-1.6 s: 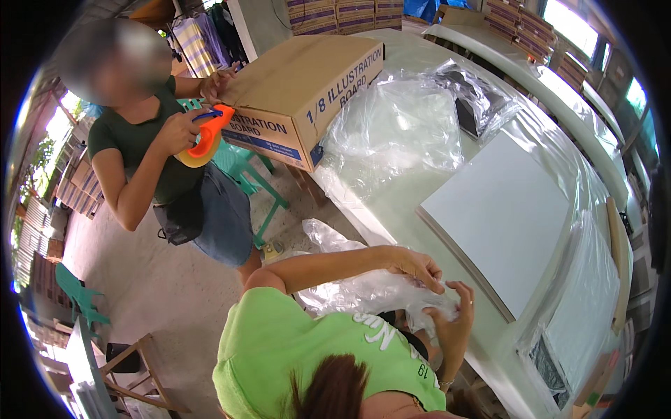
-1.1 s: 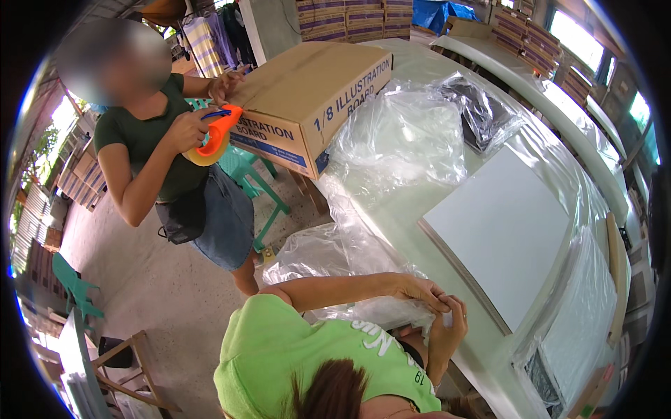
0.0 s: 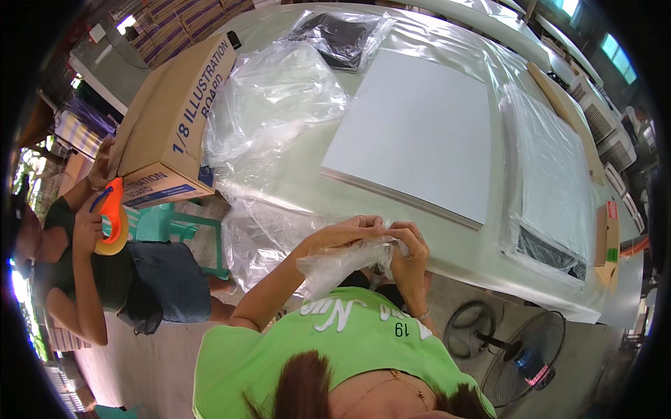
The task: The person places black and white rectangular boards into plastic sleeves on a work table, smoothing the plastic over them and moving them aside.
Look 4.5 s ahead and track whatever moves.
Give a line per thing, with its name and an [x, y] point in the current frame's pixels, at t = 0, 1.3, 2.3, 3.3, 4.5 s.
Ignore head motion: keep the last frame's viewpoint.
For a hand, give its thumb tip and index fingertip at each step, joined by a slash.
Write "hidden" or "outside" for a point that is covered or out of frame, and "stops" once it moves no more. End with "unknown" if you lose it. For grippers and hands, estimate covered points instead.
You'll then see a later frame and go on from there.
clear plastic sleeve: [304, 257] [368, 245] [446, 208] [426, 278] [438, 260]
clear plastic sleeve: hidden hidden hidden [506, 342] [545, 337]
left hand: [385, 226]/[380, 234] [400, 189]/[392, 192] [327, 98]/[347, 95] [421, 147]/[429, 172] [329, 155]/[350, 157]
right hand: [385, 244]/[390, 230] [416, 228]/[422, 201] [542, 266]/[546, 251] [448, 324]/[430, 296] [444, 326]/[450, 304]

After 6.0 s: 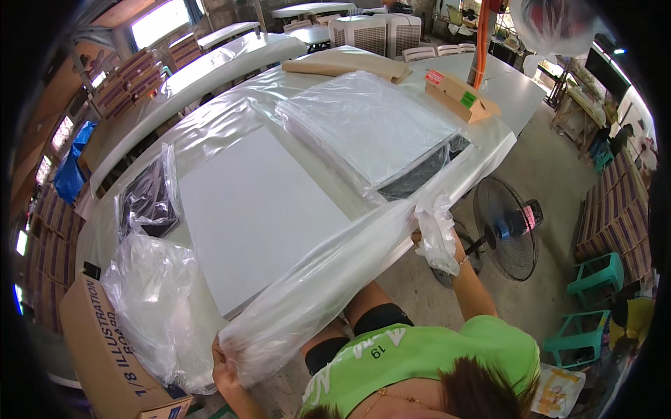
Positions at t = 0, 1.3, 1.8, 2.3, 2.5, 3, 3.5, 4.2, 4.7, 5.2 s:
white and black board: [262, 209] [257, 214] [240, 230] [215, 194] [202, 173] [205, 167] [193, 160] [194, 152] [222, 171] [253, 231]
clear plastic sleeve: [320, 288] [293, 264] [272, 268] [199, 209] [180, 181] [143, 109] [125, 49] [144, 90] [196, 121] [223, 181]
clear plastic sleeve: [437, 236] hidden [359, 241] [378, 146] [342, 36] [317, 6] outside [319, 43] [316, 129] [342, 200]
left hand: [232, 358]/[221, 331] [238, 332]/[217, 307] [222, 330]/[201, 302] [107, 278]/[95, 259] [53, 230]/[45, 208] unknown
right hand: [418, 219]/[410, 214] [359, 239]/[343, 217] [362, 217]/[341, 195] [363, 117]/[357, 97] [344, 28]/[332, 11] outside outside [311, 37]/[295, 28] [316, 108]/[311, 95] [326, 175]/[310, 141]

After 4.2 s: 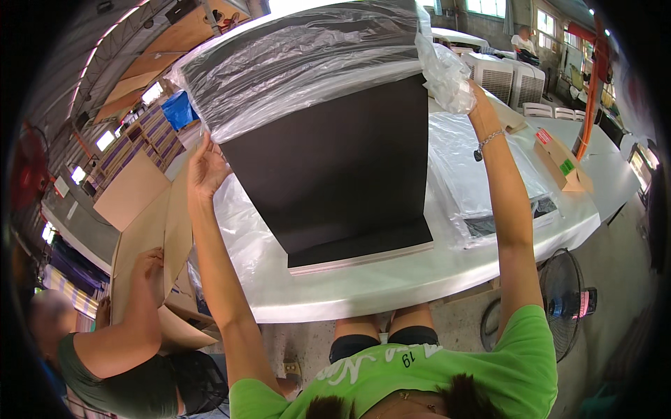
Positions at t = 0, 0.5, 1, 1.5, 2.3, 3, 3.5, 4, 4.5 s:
white and black board: [327, 131] [344, 155] [352, 212] [358, 272] [351, 278] [360, 281] [357, 278] [357, 228] [481, 124]
clear plastic sleeve: [304, 68] [338, 107] [345, 161] [348, 223] [350, 264] [360, 281] [357, 278] [357, 228] [481, 124]
clear plastic sleeve: [448, 79] [431, 150] [433, 215] [424, 256] [436, 325] [450, 356] [456, 353] [453, 286] [559, 194]
left hand: [205, 134]/[217, 126] [259, 182]/[255, 166] [280, 220]/[273, 206] [288, 267]/[282, 277] [282, 323]/[281, 309] [290, 376]/[285, 366] [279, 352]/[277, 345] [317, 315]/[305, 304] [443, 171]/[430, 161]
right hand: [442, 72]/[430, 60] [435, 132]/[434, 120] [428, 190]/[423, 157] [437, 233]/[432, 222] [453, 304]/[443, 291] [456, 348]/[454, 340] [453, 336]/[455, 322] [455, 250]/[456, 227] [553, 177]/[552, 166]

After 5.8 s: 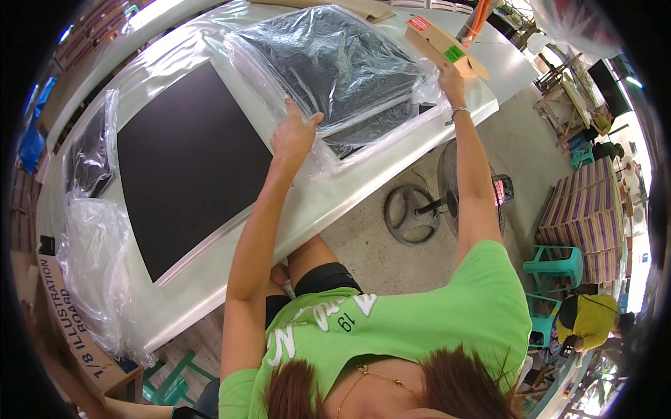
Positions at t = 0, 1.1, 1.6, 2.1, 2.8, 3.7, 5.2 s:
clear plastic sleeve: [428, 86] [177, 183] [195, 230] [155, 298] [154, 310] [164, 307] [153, 308]
left hand: [324, 119]/[284, 101] [98, 284]/[105, 261] [104, 288]/[110, 260] [131, 275]/[134, 267] [136, 314]/[127, 308] [181, 309]/[191, 302] [184, 295]/[190, 290]
right hand: [430, 66]/[437, 64] [362, 106]/[353, 97] [352, 114]/[355, 99] [148, 291]/[143, 262] [142, 237]/[149, 237] [145, 227]/[159, 233] [178, 238]/[180, 232]

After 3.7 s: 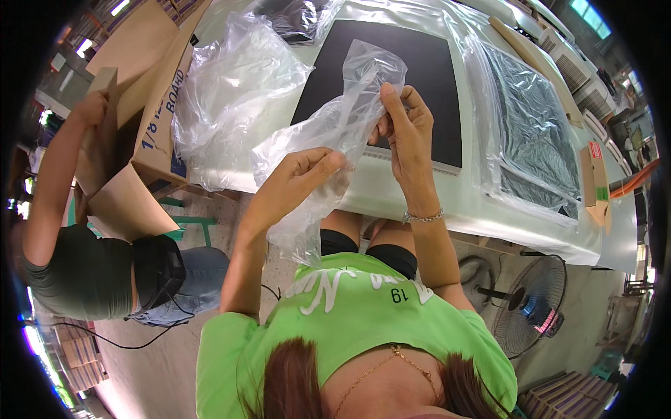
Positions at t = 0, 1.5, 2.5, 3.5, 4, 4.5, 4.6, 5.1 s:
clear plastic sleeve: [325, 147] [297, 142] [308, 148] [440, 165] [413, 177] [354, 198] [326, 198] [391, 184]
left hand: [342, 162]/[344, 168] [348, 157]/[351, 160] [352, 162]/[358, 155] [454, 203]/[465, 179] [407, 91]/[410, 95] [270, 134]/[291, 131] [245, 113]/[261, 104] [293, 188]/[311, 177]
right hand: [389, 87]/[387, 103] [377, 123]/[378, 121] [373, 166]/[367, 159] [516, 166]/[509, 163] [469, 236]/[453, 233] [462, 173]/[430, 161] [434, 193]/[403, 190] [539, 167]/[530, 141]

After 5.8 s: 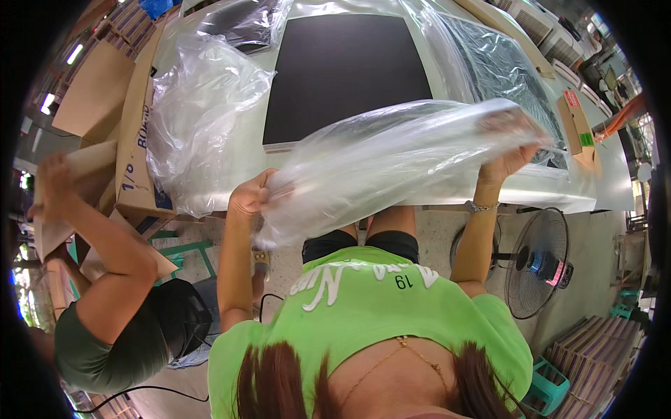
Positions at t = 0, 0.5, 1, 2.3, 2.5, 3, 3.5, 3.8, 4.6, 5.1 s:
white and black board: [346, 73] [346, 73] [346, 73] [353, 58] [361, 10] outside outside outside outside [383, 120]
clear plastic sleeve: [388, 162] [333, 134] [356, 165] [361, 95] [361, 5] outside hidden hidden outside [389, 80]
left hand: [271, 178]/[287, 169] [171, 170]/[194, 118] [256, 179]/[258, 155] [236, 104]/[237, 90] [182, 23]/[180, 10] unknown
right hand: [539, 142]/[524, 129] [485, 142]/[467, 130] [459, 165]/[462, 143] [500, 105]/[491, 82] [545, 49]/[542, 29] unknown

